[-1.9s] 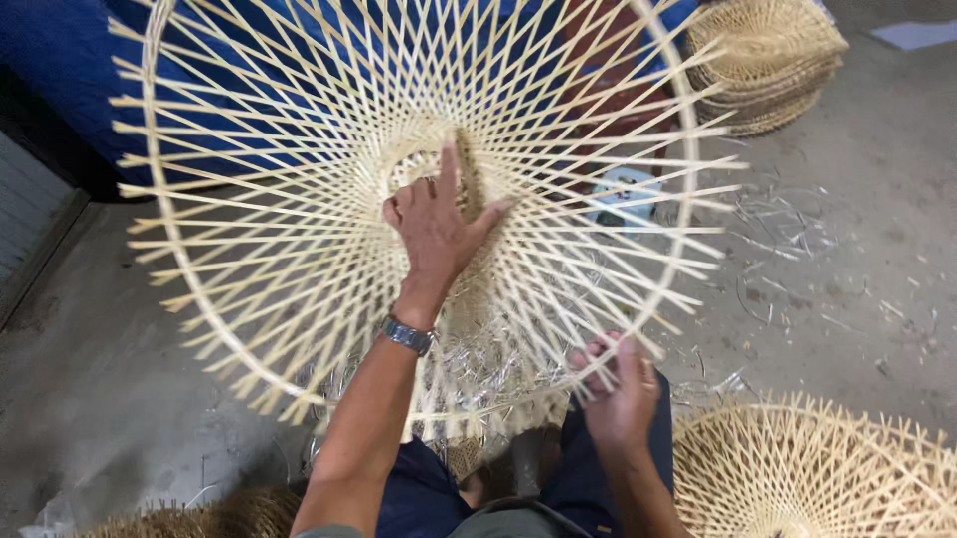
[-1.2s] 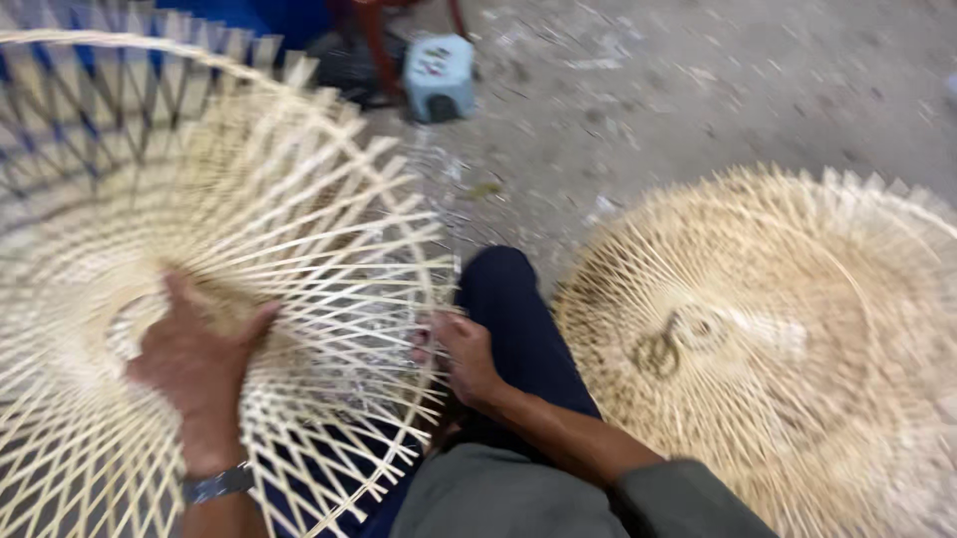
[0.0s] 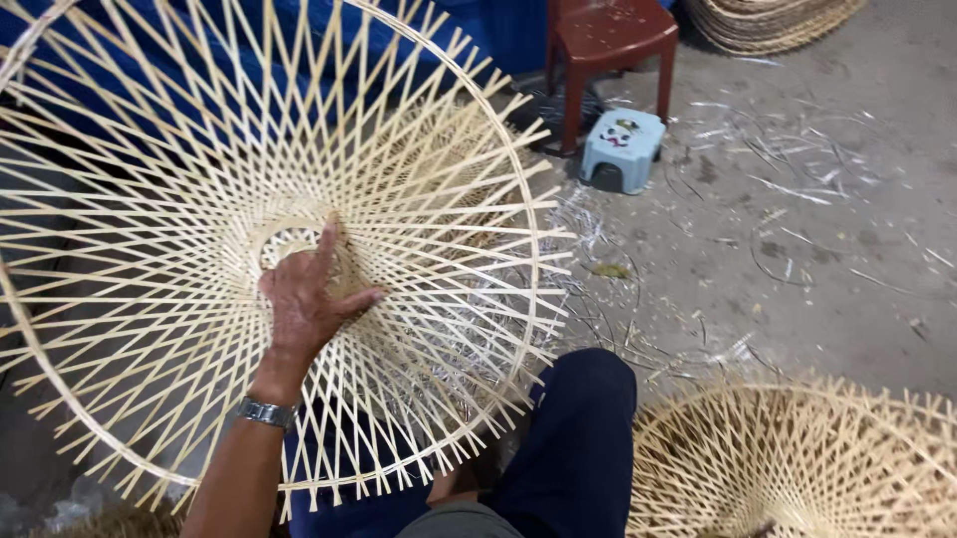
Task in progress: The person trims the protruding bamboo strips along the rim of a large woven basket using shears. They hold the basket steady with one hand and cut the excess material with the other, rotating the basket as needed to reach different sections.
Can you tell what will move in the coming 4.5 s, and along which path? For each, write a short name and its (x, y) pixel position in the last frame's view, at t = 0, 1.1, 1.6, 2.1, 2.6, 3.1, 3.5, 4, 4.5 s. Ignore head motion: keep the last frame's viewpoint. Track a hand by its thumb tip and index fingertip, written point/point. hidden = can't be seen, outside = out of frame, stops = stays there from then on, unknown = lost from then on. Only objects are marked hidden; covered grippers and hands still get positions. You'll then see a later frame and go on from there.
large round woven bamboo basket: (293, 257) (246, 281) (249, 282) (252, 289) (235, 289) (234, 303) (208, 268) (194, 263) (199, 261)
metal shears with brass loop handles: (757, 529) (756, 457) (614, 343) (595, 340) (569, 347) (570, 344) (566, 314) (554, 297) (548, 298)
left hand: (385, 302)/(337, 221) (346, 337)/(303, 259) (348, 342)/(303, 264) (353, 322)/(301, 267) (349, 313)/(254, 265) (350, 326)/(256, 277) (334, 296)/(236, 238) (321, 279)/(216, 225) (325, 278)/(229, 228)
right hand: (692, 474)/(717, 477) (740, 427)/(754, 416) (603, 353)/(591, 337) (598, 339)/(581, 336) (566, 354)/(559, 344) (568, 350)/(558, 340) (562, 322)/(554, 308) (543, 311)/(547, 300) (537, 310)/(544, 293)

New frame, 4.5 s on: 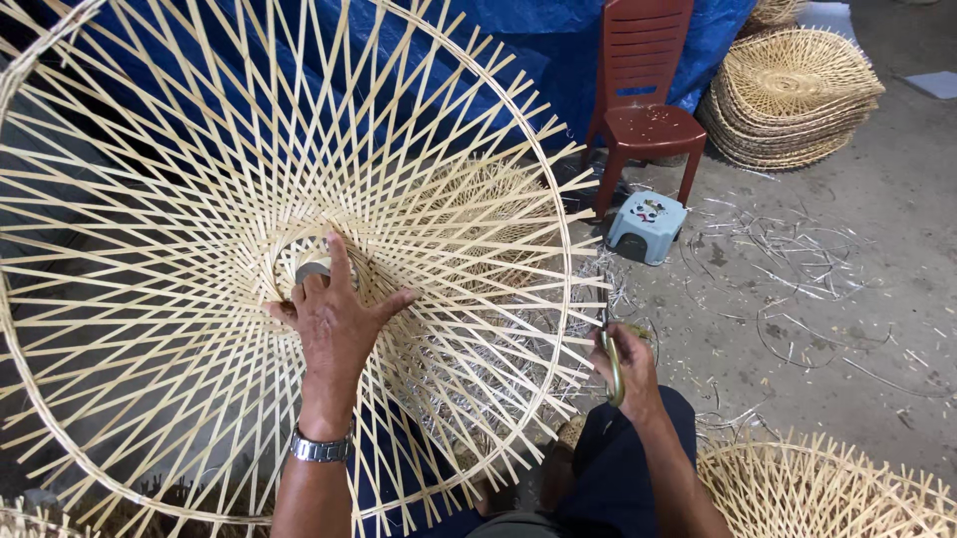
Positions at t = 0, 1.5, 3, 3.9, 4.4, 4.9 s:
metal shears with brass loop handles: (607, 344) (601, 323) (597, 321) (620, 327) (602, 318) (603, 315)
left hand: (416, 298)/(338, 242) (417, 302)/(337, 246) (415, 303)/(333, 249) (403, 305)/(325, 246) (410, 316)/(340, 255) (411, 318)/(342, 256)
right hand: (586, 355)/(593, 340) (581, 325)/(593, 319) (577, 322)/(586, 320) (606, 328)/(601, 335) (586, 324)/(592, 312) (582, 322)/(589, 311)

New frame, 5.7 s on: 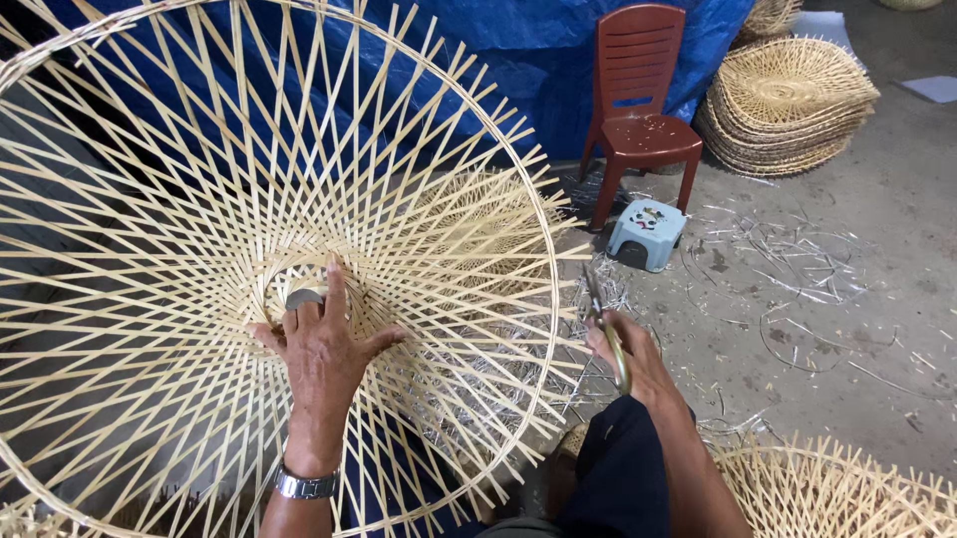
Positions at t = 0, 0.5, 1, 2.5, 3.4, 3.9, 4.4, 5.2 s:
large round woven bamboo basket: (304, 293) (306, 296) (307, 299) (310, 303) (315, 303) stops
metal shears with brass loop handles: (603, 326) (591, 319) (589, 315) (586, 317) (589, 314) (587, 315) (591, 322) (587, 311)
left hand: (404, 336)/(338, 275) (406, 336)/(344, 274) (408, 339)/(343, 279) (404, 349)/(348, 285) (405, 355)/(357, 284) (405, 360)/(359, 286) (400, 367)/(356, 296) (400, 370)/(357, 298)
right hand: (596, 334)/(592, 336) (576, 323)/(581, 331) (575, 319)/(579, 324) (571, 321)/(581, 338) (572, 315)/(578, 326) (571, 322)/(580, 341) (576, 328)/(586, 343) (571, 317)/(583, 341)

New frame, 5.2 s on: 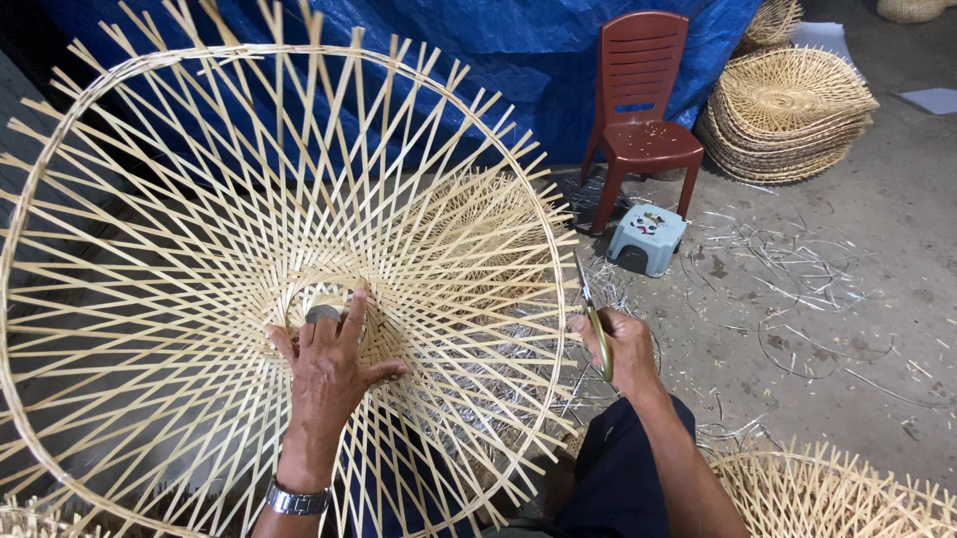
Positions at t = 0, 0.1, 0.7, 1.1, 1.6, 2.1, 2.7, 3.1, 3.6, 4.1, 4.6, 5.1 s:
large round woven bamboo basket: (323, 308) (323, 306) (324, 305) (324, 306) (327, 298) (329, 296) (327, 293) (327, 286) (326, 292) (325, 301) (327, 292) (322, 298)
metal shears with brass loop handles: (591, 314) (589, 316) (589, 312) (587, 317) (595, 316) (591, 312) (591, 310) (592, 315) (588, 310) (579, 344) (590, 360) (578, 352)
left hand: (404, 370)/(362, 298) (405, 365)/(364, 291) (400, 372)/(370, 293) (398, 376)/(363, 298) (396, 363)/(375, 290) (399, 364)/(378, 290) (395, 363)/(377, 286) (388, 365)/(380, 284) (388, 370)/(378, 291) (384, 382)/(374, 294) (413, 326)/(359, 264) (411, 327)/(357, 270)
right hand: (575, 320)/(587, 344) (576, 325)/(586, 346) (574, 314)/(584, 328) (573, 322)/(583, 345) (581, 321)/(593, 339) (574, 311)/(581, 327) (577, 317)/(583, 334) (576, 319)/(586, 331) (571, 316)/(584, 338) (562, 347)/(564, 352) (575, 364)/(572, 367) (564, 349)/(571, 362)

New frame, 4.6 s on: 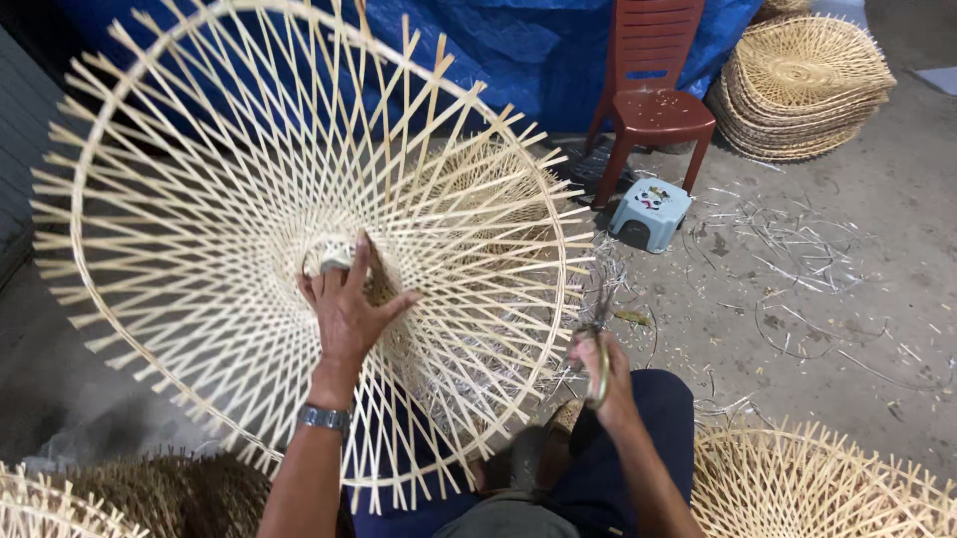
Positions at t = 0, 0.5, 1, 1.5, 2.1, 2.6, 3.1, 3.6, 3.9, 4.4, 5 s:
metal shears with brass loop handles: (597, 341) (585, 332) (579, 319) (578, 322) (584, 314) (583, 309) (583, 309) (591, 315) (589, 308) (588, 306) (600, 308)
left hand: (419, 301)/(365, 235) (417, 302)/(364, 242) (415, 307)/(364, 247) (413, 308)/(365, 252) (414, 318)/(370, 256) (415, 320)/(370, 258) (416, 320)/(371, 259) (412, 320)/(369, 256) (413, 326)/(377, 262) stops
right hand: (582, 344)/(578, 347) (572, 329)/(577, 343) (562, 317)/(571, 327) (560, 323)/(567, 340) (566, 315)/(575, 321) (566, 310)/(575, 323) (567, 308)/(575, 325) (575, 321)/(581, 331) (571, 309)/(587, 316) (568, 307)/(590, 324) (578, 311)/(590, 319)

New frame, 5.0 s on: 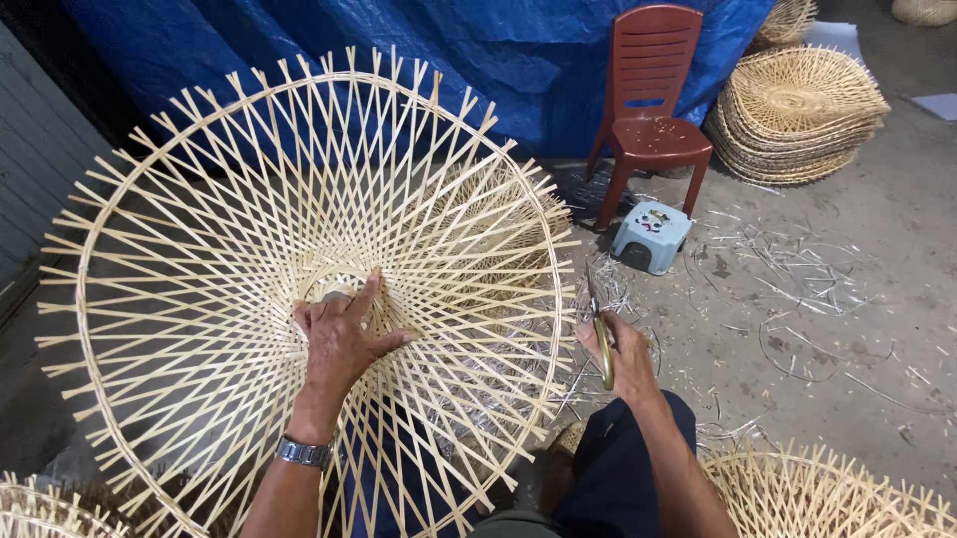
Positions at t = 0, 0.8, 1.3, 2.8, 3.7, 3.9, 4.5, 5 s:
large round woven bamboo basket: (336, 296) (341, 295) (343, 292) (349, 301) (353, 301) (353, 301) (354, 296) (368, 295)
metal shears with brass loop handles: (600, 324) (590, 311) (586, 331) (594, 315) (595, 304) (597, 318) (636, 323) (601, 268)
left hand: (413, 341)/(379, 279) (417, 347)/(388, 280) (408, 348)/(392, 284) (416, 356)/(398, 293) (416, 360)/(404, 297) (413, 360)/(404, 299) (419, 343)/(405, 287) (438, 349)/(421, 292)
right hand: (577, 327)/(590, 334) (572, 315)/(588, 339) (568, 335)/(577, 351) (578, 320)/(588, 342) (574, 309)/(602, 331) (580, 324)/(597, 334) (607, 311)/(628, 309) (596, 271)/(623, 257)

